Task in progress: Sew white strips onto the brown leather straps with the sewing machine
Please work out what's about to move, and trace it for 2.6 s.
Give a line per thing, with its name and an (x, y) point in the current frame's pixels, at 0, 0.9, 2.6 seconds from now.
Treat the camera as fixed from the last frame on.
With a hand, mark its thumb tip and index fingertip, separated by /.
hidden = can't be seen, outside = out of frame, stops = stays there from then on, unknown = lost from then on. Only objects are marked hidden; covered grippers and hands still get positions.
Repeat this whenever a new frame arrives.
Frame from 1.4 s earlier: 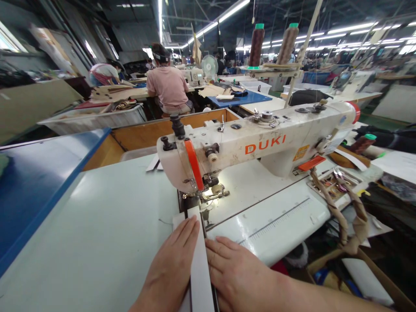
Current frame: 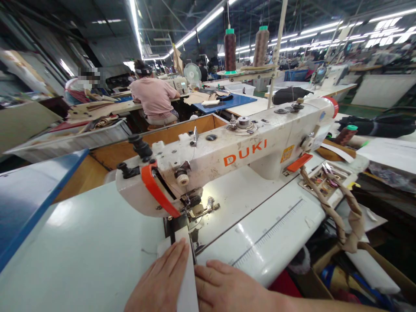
long white strip: (188, 279) (190, 294) (199, 274)
brown zipper strap with white strip attached: (182, 272) (180, 291) (187, 273)
left hand: (168, 277)/(188, 251) (174, 276)/(189, 251) (183, 243)/(194, 227)
right hand: outside/(196, 301) (189, 284)/(196, 283) (193, 255)/(201, 253)

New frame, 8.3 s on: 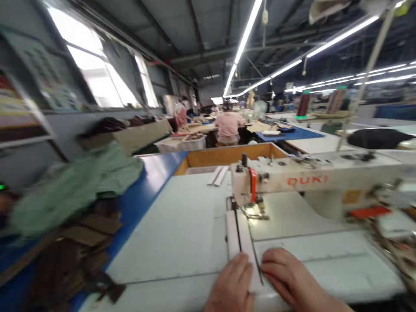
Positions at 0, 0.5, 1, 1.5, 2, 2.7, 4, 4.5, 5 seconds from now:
long white strip: (247, 249) (252, 246) (253, 245) (254, 244) (254, 244) (253, 243) (253, 244) (251, 244) (251, 240)
left hand: (256, 292)/(257, 272) (251, 290)/(262, 287) (248, 292)/(262, 290) (251, 294)/(265, 292) stops

